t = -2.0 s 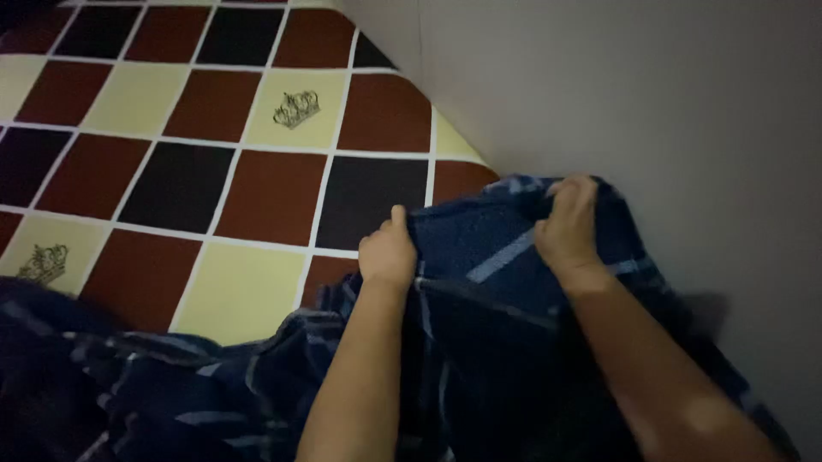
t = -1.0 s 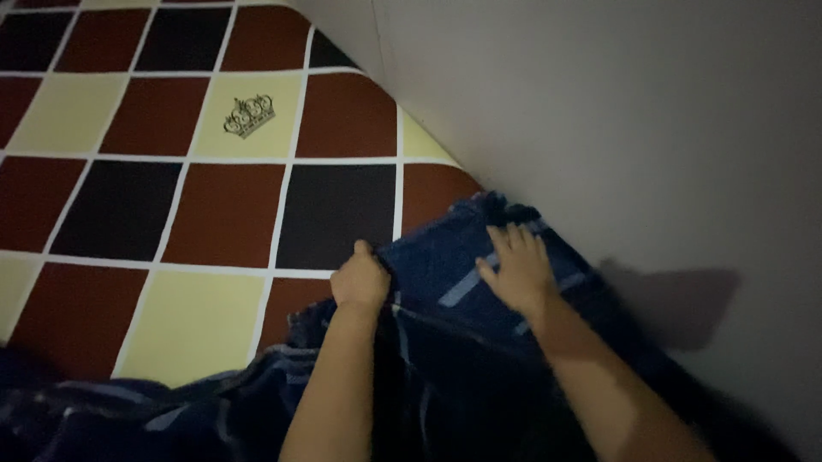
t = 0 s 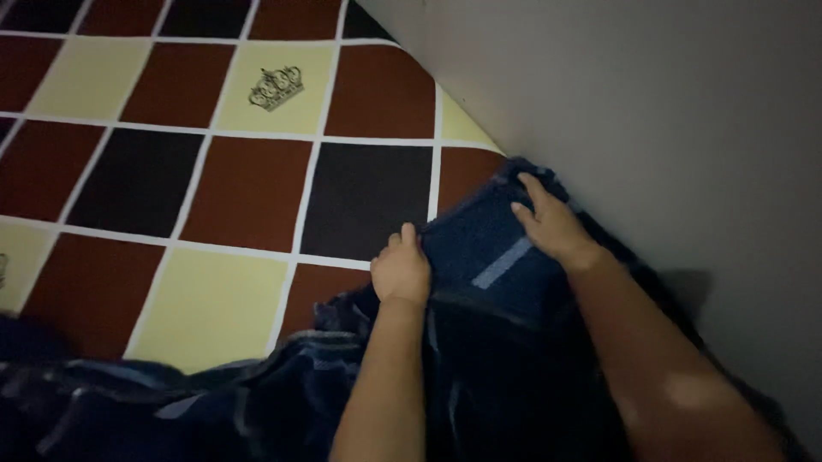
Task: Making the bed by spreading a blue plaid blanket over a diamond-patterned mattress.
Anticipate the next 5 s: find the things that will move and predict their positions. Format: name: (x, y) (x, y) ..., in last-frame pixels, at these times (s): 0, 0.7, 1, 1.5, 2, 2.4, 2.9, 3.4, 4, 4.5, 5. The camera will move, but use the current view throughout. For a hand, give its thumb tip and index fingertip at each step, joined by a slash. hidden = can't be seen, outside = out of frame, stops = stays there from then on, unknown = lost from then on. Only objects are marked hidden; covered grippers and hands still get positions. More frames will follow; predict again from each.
blue plaid blanket: (462, 359) (479, 360) (480, 353) (477, 357) (489, 348) (495, 356) (522, 394) (539, 441) (551, 443) (553, 423) (557, 410)
left hand: (417, 239)/(409, 240) (421, 242)/(413, 240) (420, 243)/(413, 238) (424, 243)/(414, 239) (426, 238)/(417, 234) (437, 227)/(422, 220) (560, 425)/(546, 367) outside outside outside outside
right hand: (517, 206)/(521, 179) (533, 218)/(557, 205) (545, 222)/(554, 201) (526, 164)/(534, 177) (598, 280)/(612, 257) (579, 251)/(587, 250) (651, 389)/(648, 366) outside outside outside outside

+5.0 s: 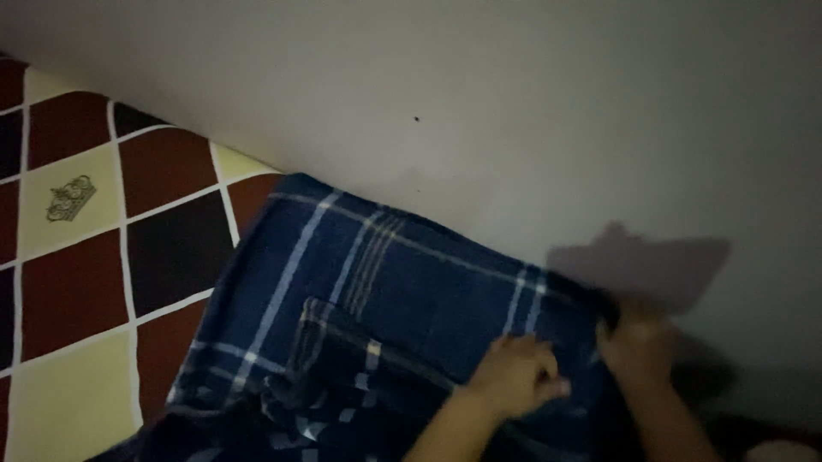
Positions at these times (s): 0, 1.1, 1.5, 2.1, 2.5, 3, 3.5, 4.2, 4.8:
blue plaid blanket: (379, 340) (402, 311) (394, 311) (404, 327) (397, 333) (386, 325) (376, 322) (345, 310) (352, 318)
left hand: (568, 390)/(545, 392) (518, 297)/(516, 270) (519, 272)/(506, 260) (426, 251)/(410, 236) (409, 246)/(395, 231) (375, 226)/(370, 213) (293, 208)/(268, 208) (326, 206)/(318, 199) (298, 188)/(297, 193)
right hand: (608, 323)/(625, 307) (565, 293)/(562, 280) (534, 280)/(549, 278) (505, 266)/(512, 268) (433, 252)/(450, 255) (409, 254)/(421, 240) (409, 257)/(417, 241) (320, 236)/(352, 215) (329, 240)/(342, 204)

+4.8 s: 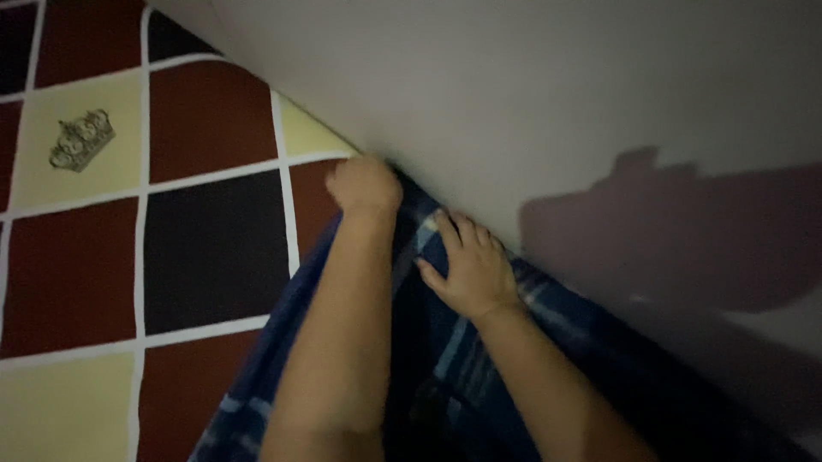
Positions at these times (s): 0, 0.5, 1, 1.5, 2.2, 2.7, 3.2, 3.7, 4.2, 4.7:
blue plaid blanket: (437, 366) (431, 363) (426, 358) (437, 363) (430, 362) (448, 377) (452, 425) outside outside outside
left hand: (378, 175)/(373, 179) (360, 201)/(359, 190) (426, 221)/(406, 192) (423, 198)/(409, 194) (418, 208)/(410, 202) (403, 242)/(396, 208) (466, 359)/(431, 317) outside outside outside
right hand: (422, 262)/(441, 212) (420, 262)/(430, 218) (424, 264)/(434, 216) (419, 254)/(446, 223) (431, 246)/(440, 221) (548, 379)/(562, 328) (531, 359)/(549, 310) outside outside outside

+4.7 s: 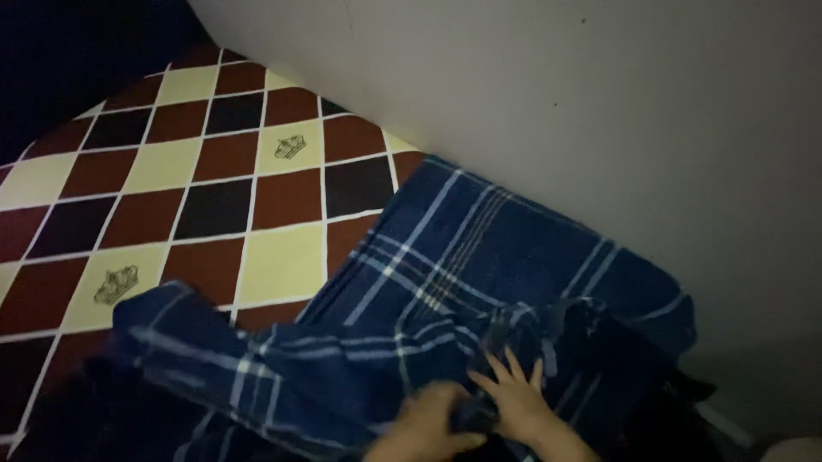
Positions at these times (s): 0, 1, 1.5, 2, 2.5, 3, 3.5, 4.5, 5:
blue plaid blanket: (417, 340) (388, 366) (379, 369) (379, 402) (386, 401) (396, 423) outside stops
left hand: (472, 442)/(460, 401) outside outside outside outside outside outside unknown
right hand: (483, 426)/(473, 376) (583, 431)/(584, 398) outside outside outside outside outside unknown

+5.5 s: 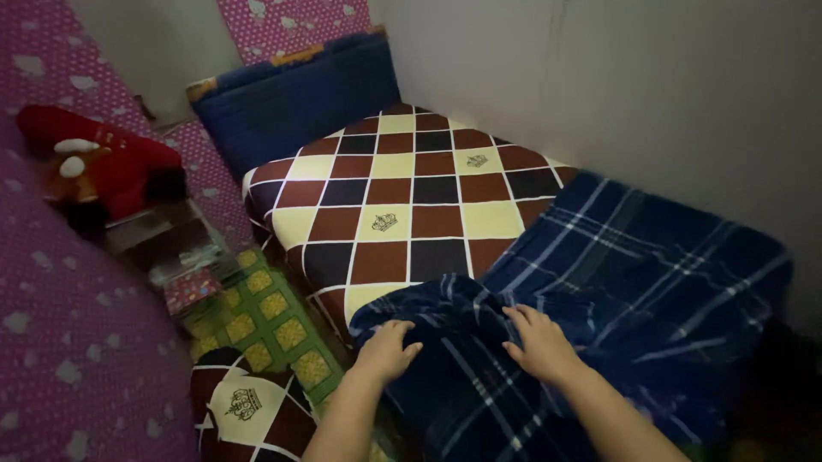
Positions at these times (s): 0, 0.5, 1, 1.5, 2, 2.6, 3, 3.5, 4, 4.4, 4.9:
blue plaid blanket: (572, 314) (572, 314) (572, 314) (579, 324) (576, 326) (600, 328) (595, 329) (599, 330) (590, 323) stops
left hand: (416, 348)/(410, 327) (371, 323)/(371, 311) (383, 321)/(375, 303) (412, 306)/(409, 297) (407, 308)/(406, 299) (419, 323)/(418, 339) (402, 320)/(400, 330) (416, 324)/(411, 334) (402, 316)/(402, 321) (403, 318)/(403, 324) (390, 319)/(390, 326)
right hand: (509, 346)/(506, 309) (456, 334)/(462, 304) (455, 324)/(467, 295) (463, 317)/(466, 314) (471, 339)/(468, 342) (456, 373)/(453, 376) (438, 347)/(439, 329) (437, 357)/(445, 343) (428, 333)/(429, 337) (421, 341)/(419, 339) (418, 359)/(417, 344)

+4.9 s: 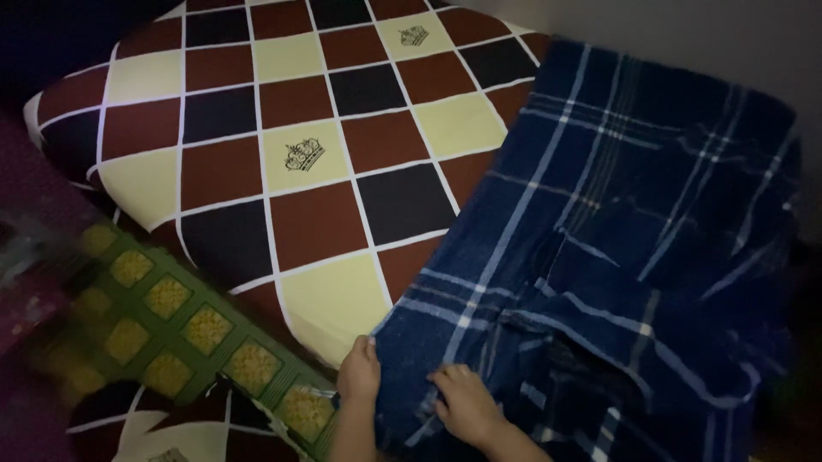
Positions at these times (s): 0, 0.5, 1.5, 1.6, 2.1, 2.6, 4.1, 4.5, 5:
blue plaid blanket: (604, 263) (598, 260) (561, 287) (553, 290) (551, 294) (600, 288) (611, 326) (618, 359) (647, 368)
left hand: (370, 341)/(370, 347) (374, 347)/(366, 355) (327, 453)/(330, 449) (315, 455)/(305, 455) (338, 376)/(340, 375) (427, 373)/(409, 341) (581, 442)/(568, 418) outside outside
right hand: (440, 404)/(430, 381) (432, 416)/(424, 376) (424, 459)/(411, 443) outside/(417, 445) (416, 425)/(418, 423) (472, 394)/(492, 353) outside outside outside

